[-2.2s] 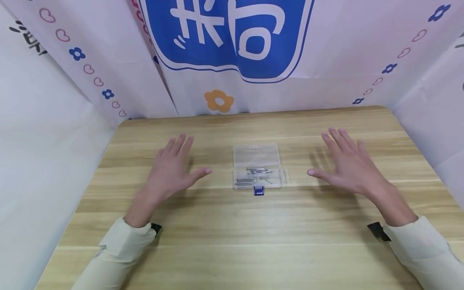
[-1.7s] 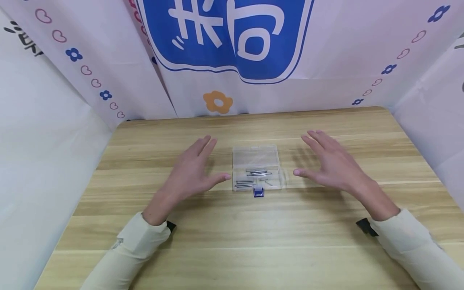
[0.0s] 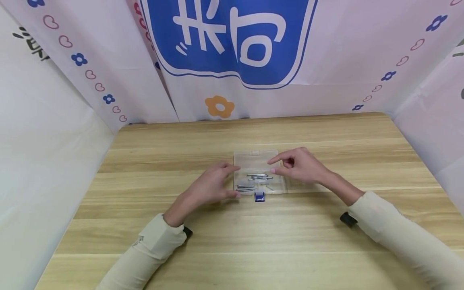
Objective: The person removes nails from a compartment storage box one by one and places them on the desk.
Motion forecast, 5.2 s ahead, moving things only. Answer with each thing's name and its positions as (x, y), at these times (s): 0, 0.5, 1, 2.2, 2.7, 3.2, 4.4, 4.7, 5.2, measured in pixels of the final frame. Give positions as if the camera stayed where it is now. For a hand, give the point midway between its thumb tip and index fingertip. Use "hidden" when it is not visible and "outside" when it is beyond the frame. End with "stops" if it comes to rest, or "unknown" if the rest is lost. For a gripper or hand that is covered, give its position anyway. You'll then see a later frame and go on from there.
silver metal nail: hidden hidden hidden hidden (259, 175) (260, 167) (309, 162) (310, 165) (303, 170)
right hand: (264, 168) (259, 171) (257, 176) (254, 178) (254, 177) (257, 169) (306, 165) (307, 168) (301, 173)

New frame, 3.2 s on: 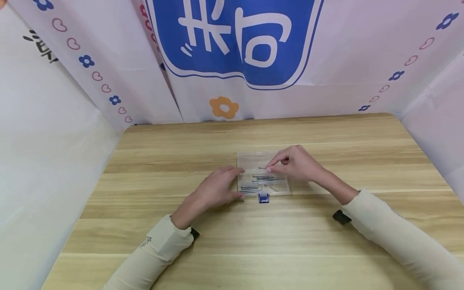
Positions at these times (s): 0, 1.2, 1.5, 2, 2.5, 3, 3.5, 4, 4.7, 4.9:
silver metal nail: (265, 168) (315, 163) (315, 167) (309, 172) (306, 179) stops
right hand: (261, 170) (312, 166) (313, 169) (306, 174) (302, 180) (301, 179) (286, 174) (272, 177) (263, 178) (262, 178)

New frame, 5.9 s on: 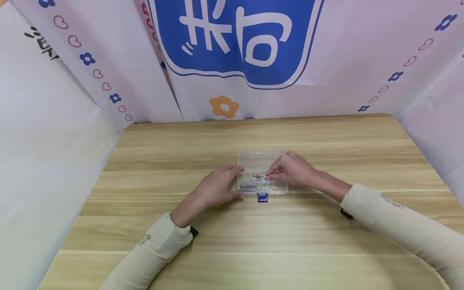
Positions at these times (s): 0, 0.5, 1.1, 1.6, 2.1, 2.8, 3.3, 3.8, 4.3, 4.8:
silver metal nail: hidden (263, 178) (264, 169) (278, 166) (291, 169) (300, 173) (309, 173) (314, 172) (315, 176) (314, 177)
right hand: (261, 178) (260, 179) (262, 173) (277, 169) (289, 171) (297, 175) (307, 175) (312, 175) stops

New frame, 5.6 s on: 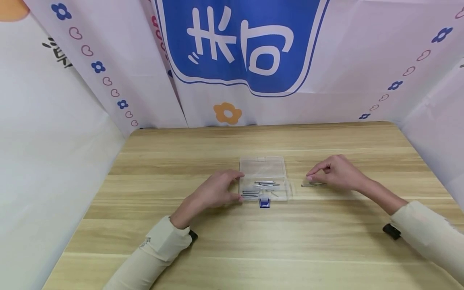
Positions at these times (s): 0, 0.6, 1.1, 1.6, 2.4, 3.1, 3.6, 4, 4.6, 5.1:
silver metal nail: hidden hidden hidden hidden hidden (266, 183) (269, 179) (279, 174) (292, 173) (304, 177)
right hand: (302, 178) (285, 179) (276, 180) (269, 182) (264, 184) (264, 185) (267, 180) (276, 175) (290, 174) (301, 179)

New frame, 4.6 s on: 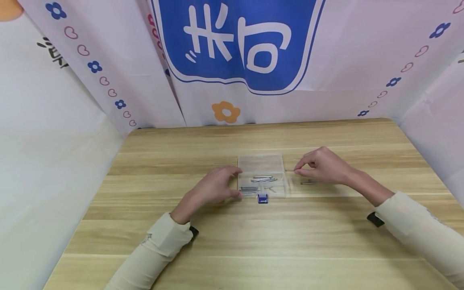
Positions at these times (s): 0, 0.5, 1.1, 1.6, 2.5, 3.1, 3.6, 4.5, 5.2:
silver metal nail: (291, 171) (303, 174) (314, 177) (318, 178) stops
right hand: (289, 172) (300, 177) (311, 180) (315, 180) (314, 180) (302, 177) (285, 175) (265, 178) (260, 179)

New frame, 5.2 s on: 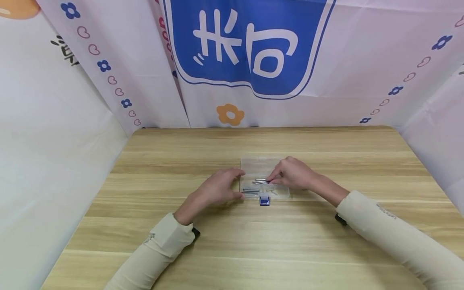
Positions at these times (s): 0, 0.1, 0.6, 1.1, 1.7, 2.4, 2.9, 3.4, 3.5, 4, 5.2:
silver metal nail: hidden hidden hidden hidden (265, 180) (273, 176) (286, 176) (303, 175) (306, 176) (318, 177) (321, 182)
right hand: (263, 182) (262, 182) (263, 183) (262, 183) (262, 184) (269, 177) (282, 178) (298, 177) (301, 177) (313, 179) (317, 183)

